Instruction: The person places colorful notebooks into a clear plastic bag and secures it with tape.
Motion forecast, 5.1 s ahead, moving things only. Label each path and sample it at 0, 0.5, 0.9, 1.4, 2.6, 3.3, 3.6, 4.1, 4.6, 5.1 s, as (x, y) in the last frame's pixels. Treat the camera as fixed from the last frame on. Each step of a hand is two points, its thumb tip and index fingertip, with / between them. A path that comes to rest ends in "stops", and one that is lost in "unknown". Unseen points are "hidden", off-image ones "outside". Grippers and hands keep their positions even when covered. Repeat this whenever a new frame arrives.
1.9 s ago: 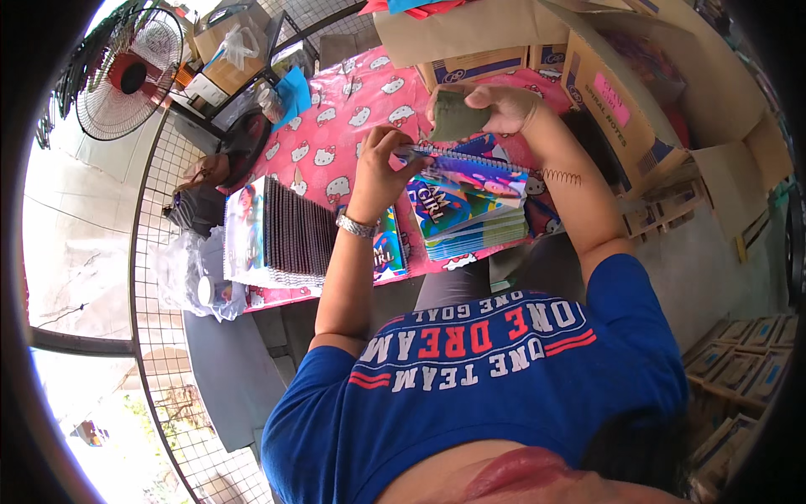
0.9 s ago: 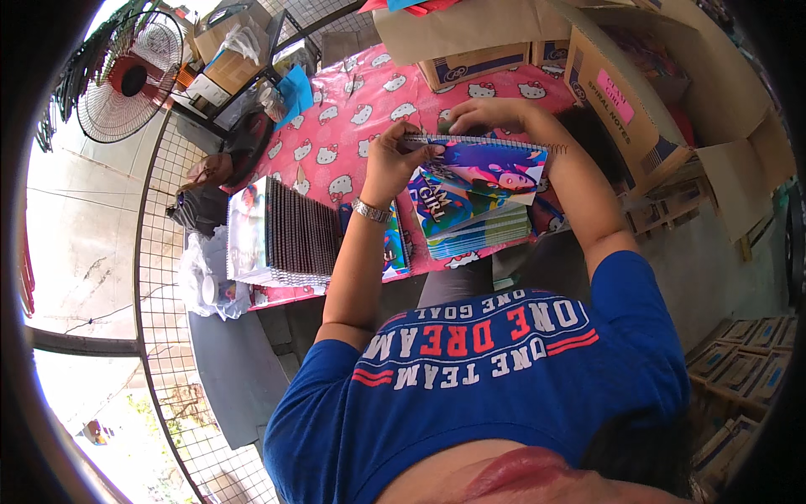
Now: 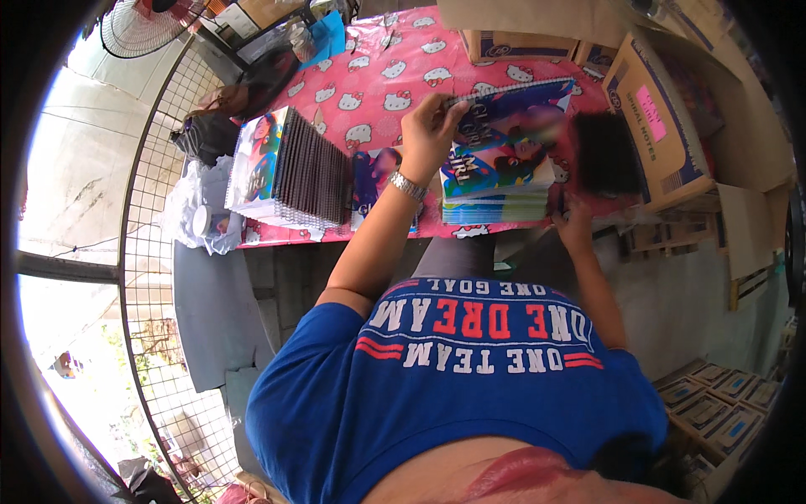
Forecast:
blue-handled pliers: (559, 204) (481, 150) (566, 156) (561, 198) stops
colorful Glam Girl notebook: (510, 116) (511, 109) (435, 113) (383, 170) stops
colorful Glam Girl notebook: (494, 170) (494, 170) (494, 170) (493, 155) (501, 131) (500, 126) (501, 124) (486, 124) stops
black spiral coil: (511, 88) (512, 93) (439, 96) hidden hidden hidden hidden hidden hidden hidden
left hand: (466, 106)/(459, 105) (453, 124)/(456, 111) (390, 98)/(390, 81) (452, 115)/(452, 100) (489, 129)/(500, 116) (489, 125)/(503, 115) (494, 124)/(506, 114) (516, 132)/(513, 119) (516, 136)/(515, 123) (529, 139)/(536, 121)
right hand: (555, 212)/(566, 191) (488, 170)/(488, 131) (559, 157)/(571, 122) (579, 140)/(585, 136) (579, 130)/(582, 120) (558, 154)/(562, 152) (567, 136)/(564, 132) (552, 138)/(548, 121) (549, 145)/(544, 129) (555, 137)/(549, 117)

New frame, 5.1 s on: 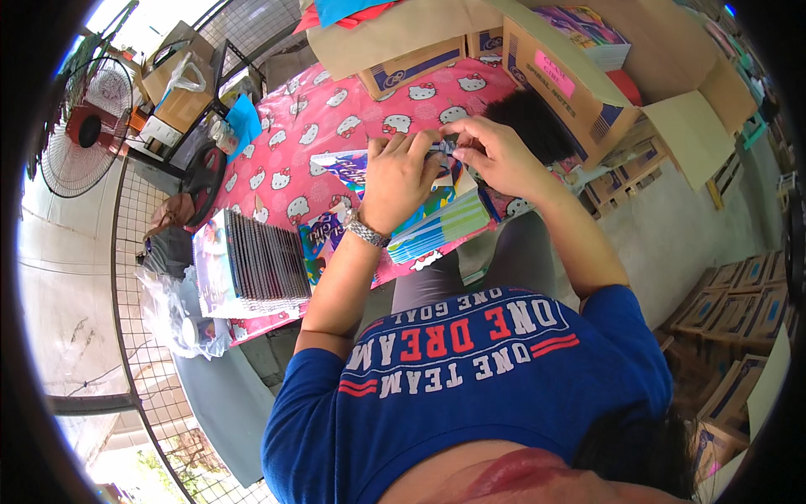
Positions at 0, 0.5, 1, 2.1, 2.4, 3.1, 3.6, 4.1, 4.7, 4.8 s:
dark green rubber pad: hidden hidden (466, 142) (462, 141) (434, 151) (422, 145) (423, 126) (403, 129) (396, 134) (393, 140)
colorful Glam Girl notebook: (384, 166) (387, 163) (380, 170) (391, 170) (395, 167) (403, 171) (411, 175) (416, 175) (425, 179) (428, 172)
black spiral coil: (491, 155) (493, 165) (494, 176) (493, 195) (478, 177) (464, 163) (448, 164) (440, 160) (435, 167) (431, 163)
left hand: (436, 159)/(434, 139) (436, 154)/(433, 147) (433, 168)/(427, 164) (432, 181)/(408, 160) (435, 181)/(407, 163) (416, 177)/(390, 158) (407, 174)/(377, 153) (372, 172)/(357, 160) (377, 174)/(363, 159) (378, 170)/(365, 155)
right hand: (458, 147)/(445, 130) (460, 140)/(460, 141) (454, 155)/(457, 136) (481, 128)/(436, 139) (450, 145)/(419, 150) (424, 151)/(410, 150) (413, 131)/(385, 136) (400, 117)/(370, 132) (398, 119)/(365, 136) (390, 145)/(370, 148)

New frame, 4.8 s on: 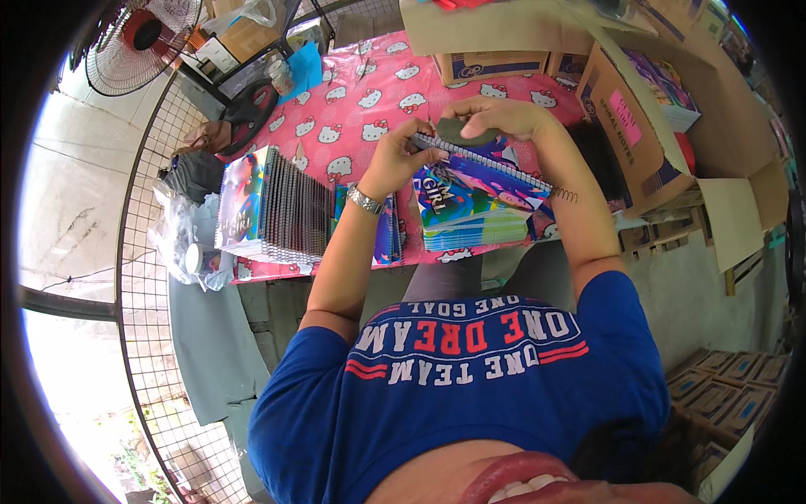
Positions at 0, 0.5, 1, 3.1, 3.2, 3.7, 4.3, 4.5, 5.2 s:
colorful Glam Girl notebook: (485, 174) (484, 147) (486, 132) (363, 212) stops
colorful Glam Girl notebook: (463, 202) (463, 202) (463, 202) (477, 178) (476, 178) (473, 157) (467, 162) stops
black spiral coil: (494, 166) (481, 120) (483, 116) hidden hidden hidden hidden hidden hidden
black spiral coil: hidden hidden hidden hidden hidden (560, 167) (541, 172) (537, 184) (538, 193)
left hand: (441, 156)/(432, 138) (437, 136)/(431, 128) (446, 149)/(441, 137) (465, 150)/(466, 139) (464, 150)/(465, 138) (456, 153)/(464, 141) (481, 164)/(467, 151) (482, 171)/(467, 158) (481, 175)/(465, 163)
right hand: (466, 137)/(441, 133) (521, 125)/(526, 121) (534, 228)/(539, 200) (566, 149)/(566, 137) (567, 148)/(567, 137) (541, 160)/(533, 141) (517, 169)/(508, 153) (512, 176)/(504, 160) (516, 185)/(508, 168)

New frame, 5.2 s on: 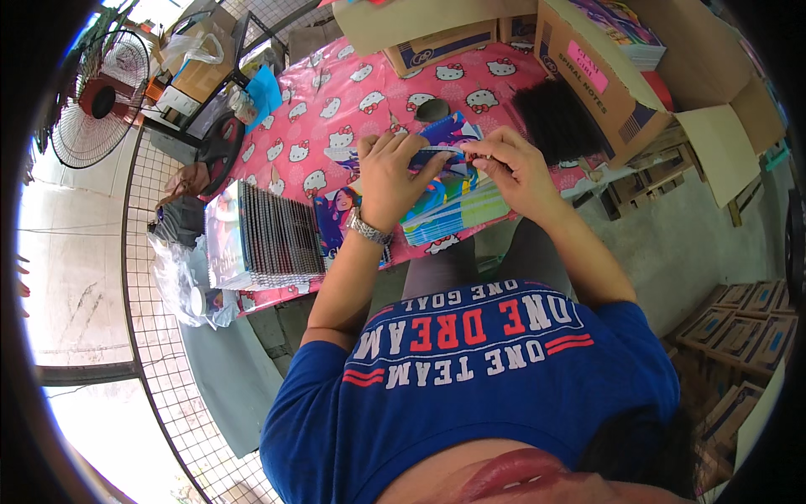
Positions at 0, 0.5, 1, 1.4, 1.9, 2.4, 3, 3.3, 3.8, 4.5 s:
dark green rubber pad: (433, 111) (433, 111) (433, 111) (433, 111) (425, 116) (450, 88) (482, 150) (457, 155) (475, 140) (448, 132)
colorful Glam Girl notebook: (409, 159) (413, 155) (398, 156) (385, 159) (386, 157) (389, 159) (412, 167) (415, 165) (423, 165) (424, 165)
black spiral coil: (504, 164) (508, 157) (507, 154) (511, 165) (516, 178) (520, 190) (519, 173) (519, 170) (503, 176) (487, 170)
left hand: (443, 158)/(424, 150) (446, 149)/(430, 139) (458, 160)/(455, 139) (454, 171)/(454, 158) (452, 180)/(451, 162) (447, 178)/(444, 166) (455, 181)/(433, 163) (455, 181)/(433, 159) (456, 181)/(426, 161) (441, 174)/(413, 156)
right hand: (480, 160)/(467, 145) (479, 151)/(467, 133) (478, 151)/(464, 120) (444, 95)/(436, 92) (440, 134)/(424, 118) (453, 104)/(433, 90) (492, 162)/(459, 159) (482, 157)/(455, 154) (482, 159)/(450, 156) (475, 140)/(436, 140)

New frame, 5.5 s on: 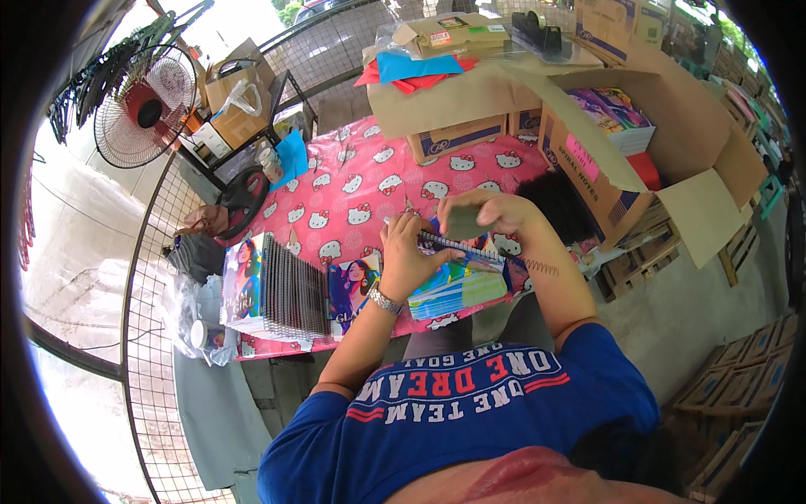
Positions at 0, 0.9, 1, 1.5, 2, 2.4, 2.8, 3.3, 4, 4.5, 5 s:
dark green rubber pad: (465, 222) (446, 219) (460, 217) (479, 185) hidden hidden hidden hidden (484, 200) stops
blue-handled pliers: (516, 269) (516, 269) (516, 269) (516, 269) (516, 269) (519, 267) (486, 258) (451, 277) (513, 263) stops
colorful Glam Girl notebook: (453, 249) (469, 252) (472, 255) (464, 234) (451, 215) (451, 218) (450, 217) (451, 216) (350, 287) stops
colorful Glam Girl notebook: (453, 276) (453, 276) (453, 276) (453, 276) (453, 276) (453, 276) (453, 276) (453, 276) (445, 245) (443, 243) (426, 236)
black spiral coil: (489, 255) (486, 250) (487, 251) (459, 217) (445, 198) (451, 206) (452, 209) (453, 206) hidden hidden hidden
black spiral coil: hidden hidden hidden hidden hidden hidden hidden hidden hidden (534, 210) (518, 216)
left hand: (456, 257)/(431, 233) (438, 247)/(425, 233) (439, 246)/(426, 231) (426, 231)/(412, 224) (407, 229)/(405, 222) (426, 238)/(419, 227) (431, 241)/(426, 228) (420, 243)/(416, 229) (407, 221)/(407, 214) (425, 220)/(425, 212) (427, 231)/(432, 220)
right hand: (472, 228)/(444, 232) (467, 219)/(436, 220) (464, 220)/(436, 224) (485, 179)/(479, 184) (508, 274)/(510, 257) (520, 279)/(529, 258) (490, 280)/(494, 237) (474, 283)/(457, 256) (512, 224)/(520, 220) (523, 205)/(526, 204) (505, 212)/(493, 201)

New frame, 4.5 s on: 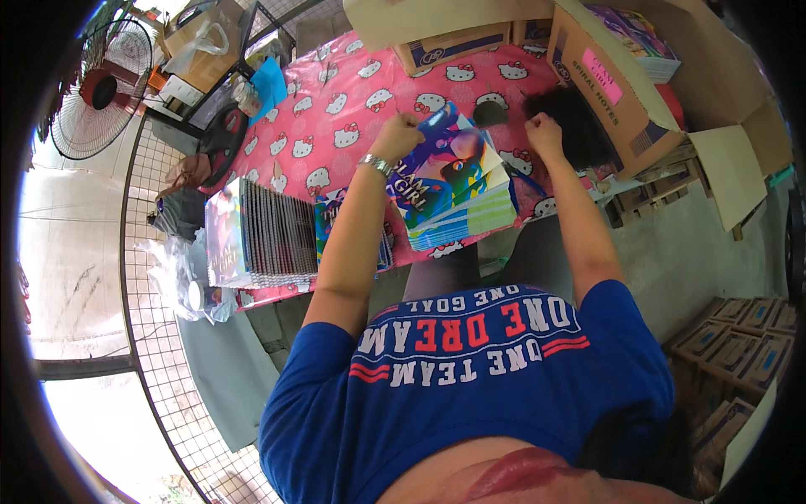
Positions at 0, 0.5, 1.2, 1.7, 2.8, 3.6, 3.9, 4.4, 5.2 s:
dark green rubber pad: (490, 113) (490, 113) (490, 113) (490, 113) (488, 111) (488, 108) (495, 147) (507, 148) (500, 148)
colorful Glam Girl notebook: (441, 161) (424, 159) (422, 160) (412, 155) (409, 147) (420, 159) (420, 165) (429, 165) (428, 159)
black spiral coil: (542, 126) (531, 136) (514, 152) (514, 158) (526, 170) (537, 177) (535, 190) (537, 182) (533, 190)
left hand: (419, 138)/(417, 129) (421, 154)/(426, 141) (452, 154)/(431, 142) (457, 155)/(448, 136) (458, 173)/(457, 159) (463, 182)/(448, 162) (466, 186)/(452, 159) (469, 185)/(451, 164) (474, 181)/(455, 158)
right hand: (530, 120)/(532, 119) (515, 131)/(500, 118) (499, 153)/(482, 142) (495, 156)/(484, 137) (483, 132)/(481, 106) (495, 121)/(491, 114) (494, 155)/(492, 141) (500, 157)/(507, 140) (495, 157)/(471, 155)

